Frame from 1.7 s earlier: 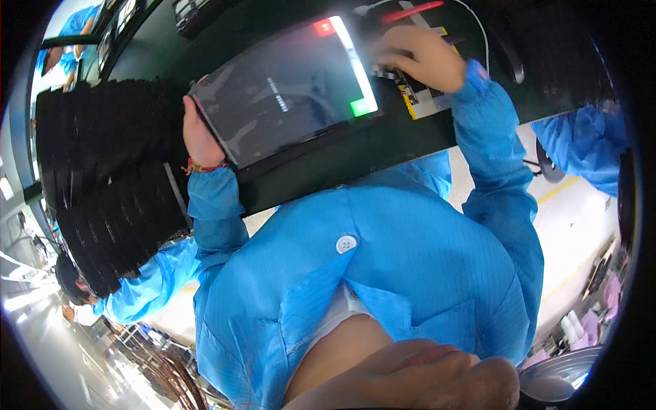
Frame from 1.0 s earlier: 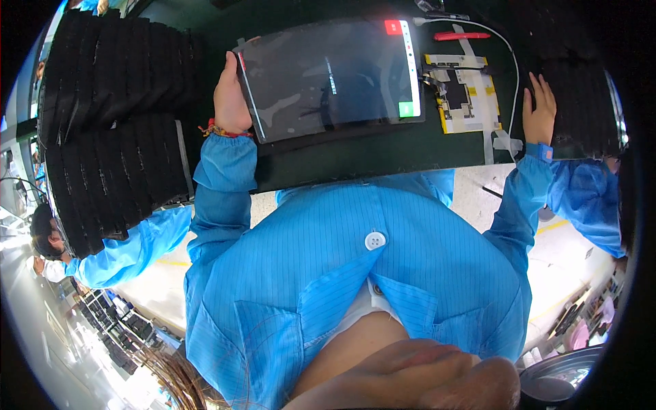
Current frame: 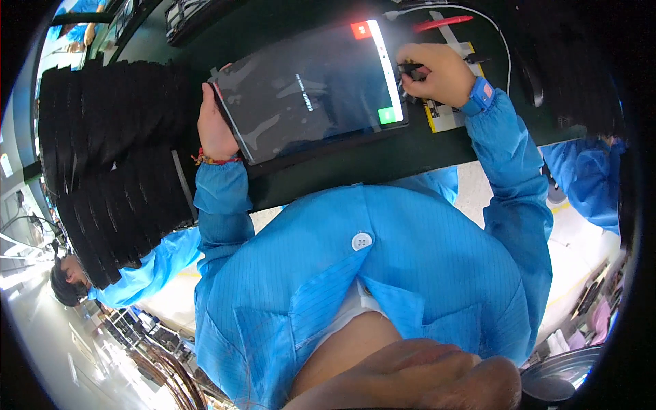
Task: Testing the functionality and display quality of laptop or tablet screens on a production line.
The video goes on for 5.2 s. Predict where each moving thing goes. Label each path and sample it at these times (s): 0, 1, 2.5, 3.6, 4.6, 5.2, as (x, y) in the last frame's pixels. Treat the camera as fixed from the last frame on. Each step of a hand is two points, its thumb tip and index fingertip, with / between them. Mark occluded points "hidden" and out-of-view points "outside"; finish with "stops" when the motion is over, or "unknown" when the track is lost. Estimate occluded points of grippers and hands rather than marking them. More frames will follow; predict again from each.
white charging cable: (490, 23) (490, 23) (490, 23) (490, 23) (482, 25) (501, 38)
thin black cable with plug: (412, 71) (413, 73) (426, 63) hidden hidden hidden
right hand: (403, 80)/(400, 60) (399, 69)/(395, 65) (403, 142)/(396, 116) (409, 45)/(415, 33) (413, 30)/(412, 23) (403, 68)/(404, 59)

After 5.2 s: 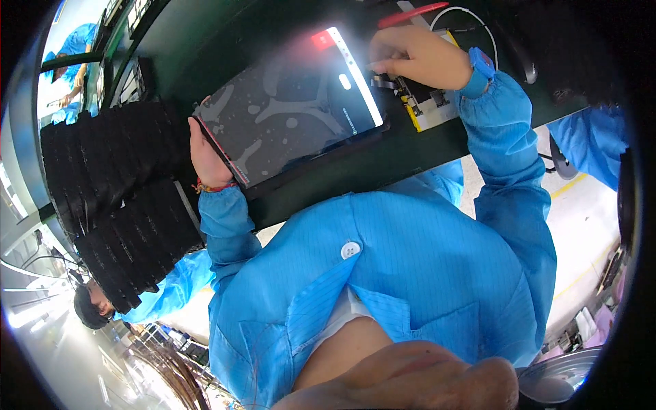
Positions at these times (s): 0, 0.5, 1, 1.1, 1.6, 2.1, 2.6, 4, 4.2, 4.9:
tablet screen panel: (290, 108) (288, 107) (294, 102) (293, 102) (294, 103) (295, 102) (298, 100) (297, 98) (297, 97) (256, 151)
white charging cable: (474, 15) (469, 15) (454, 14) (453, 12) (454, 9) (421, 16) stops
left hand: (192, 119)/(218, 99) (191, 119)/(214, 100) (194, 116)/(218, 95) (194, 116)/(218, 96) (194, 116)/(217, 95) (196, 115)/(220, 95) (197, 112)/(219, 92) (197, 109)/(219, 91) (197, 108)/(219, 90) (219, 190)/(206, 171)
right hand: (375, 70)/(377, 59) (370, 72)/(373, 66) (377, 73)/(371, 58) (377, 72)/(373, 58) (386, 63)/(368, 44) (378, 97)/(367, 14) (378, 31)/outside (413, 86)/(392, 45) (416, 73)/(400, 36) (450, 59)/(470, 18)

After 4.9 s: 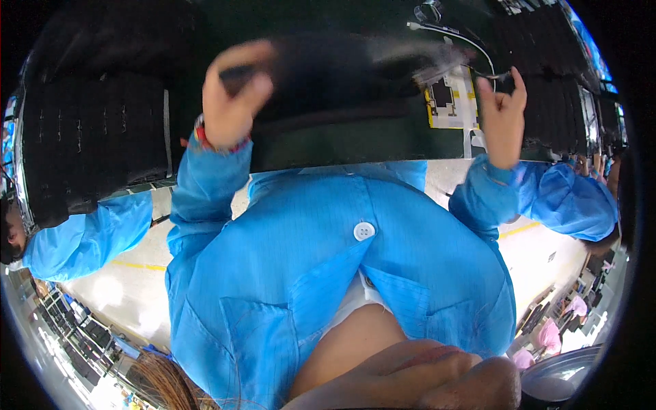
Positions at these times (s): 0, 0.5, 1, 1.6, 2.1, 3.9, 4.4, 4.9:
tablet screen panel: (333, 70) (336, 73) (327, 77) (339, 82) (334, 80) outside hidden hidden
tablet screen panel: hidden hidden hidden hidden hidden (32, 163) (13, 251) (321, 86)
red pen: (452, 48) (452, 48) (452, 45) (442, 106) (439, 100) (457, 43) stops
left hand: (271, 87)/(275, 58) (249, 98)/(281, 82) (398, 132)/(410, 122) (366, 119)/(374, 83) (365, 121)/(372, 82) (14, 232)/(23, 206) (31, 302)/(26, 292) (168, 152)/(174, 115)
right hand: (480, 85)/(499, 69) (422, 80)/(430, 48) (466, 54)/(462, 43) (400, 92)/(412, 97) (401, 89)/(414, 98) (62, 224)/(34, 127) unknown

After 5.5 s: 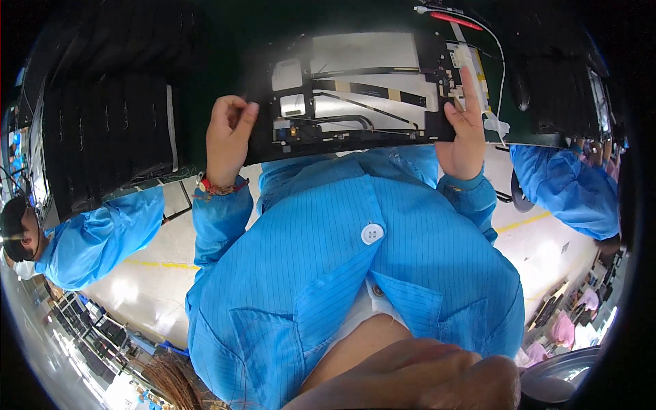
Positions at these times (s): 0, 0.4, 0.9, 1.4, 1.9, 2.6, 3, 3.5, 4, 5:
tablet screen panel: (354, 92) (344, 119) (358, 134) (346, 85) (335, 87) (329, 62) (341, 60) (365, 63) stops
left hand: (253, 111)/(241, 100) (295, 150)/(303, 140) (315, 158)/(324, 150) (257, 75)/(259, 52) (270, 64)/(268, 63) (391, 117)/(414, 89) (440, 94)/(443, 67) (437, 79)/(435, 72) (428, 76)/(424, 73) (421, 76)/(418, 72)
right hand: (449, 107)/(459, 69) (449, 102)/(447, 65) (438, 130)/(411, 88) (480, 54)/(467, 32) (453, 76)/(443, 65) (454, 59)/(449, 55) (457, 70)/(453, 60) (450, 74)/(446, 69) (449, 67)/(444, 60) (438, 75)/(437, 61)

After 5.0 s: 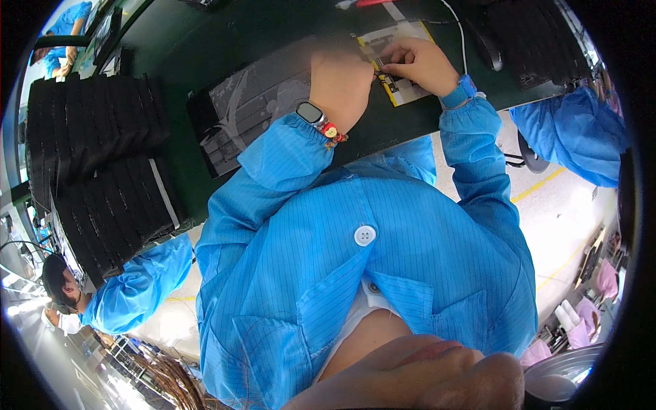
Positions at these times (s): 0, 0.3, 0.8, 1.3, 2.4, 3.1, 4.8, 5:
left hand: (368, 76)/(364, 72) (366, 76)/(364, 74) (365, 78)/(362, 75) (316, 45)/(307, 13) (362, 67)/(358, 57) (355, 70)/(353, 62) (222, 131)/(208, 114) (221, 165)/(210, 153)
right hand: (388, 67)/(384, 52) (387, 70)/(387, 61) (386, 70)/(389, 63) (368, 56)/(355, 40) (388, 41)/(376, 29) (386, 40)/(376, 33) (416, 48)/(403, 31) (412, 48)/(399, 32)

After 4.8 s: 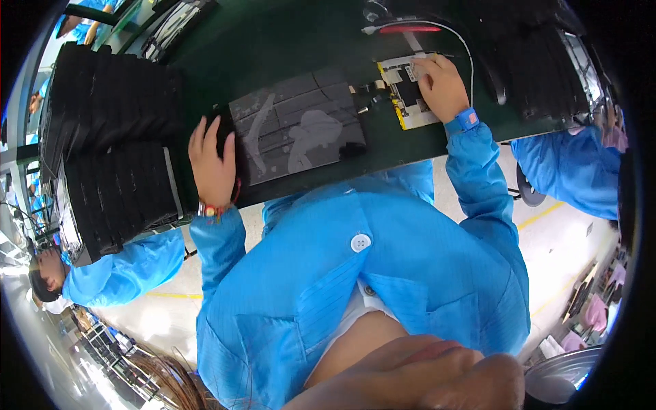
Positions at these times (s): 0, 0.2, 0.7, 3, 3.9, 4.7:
tablet screen panel: (297, 125) (297, 125) (263, 146) (295, 94) (291, 92) (291, 91)
left hand: (238, 132)/(227, 115) (233, 164)/(223, 151) (187, 133)/(206, 120) (224, 84)/(260, 75) (216, 81)/(253, 72) (215, 81)/(248, 71)

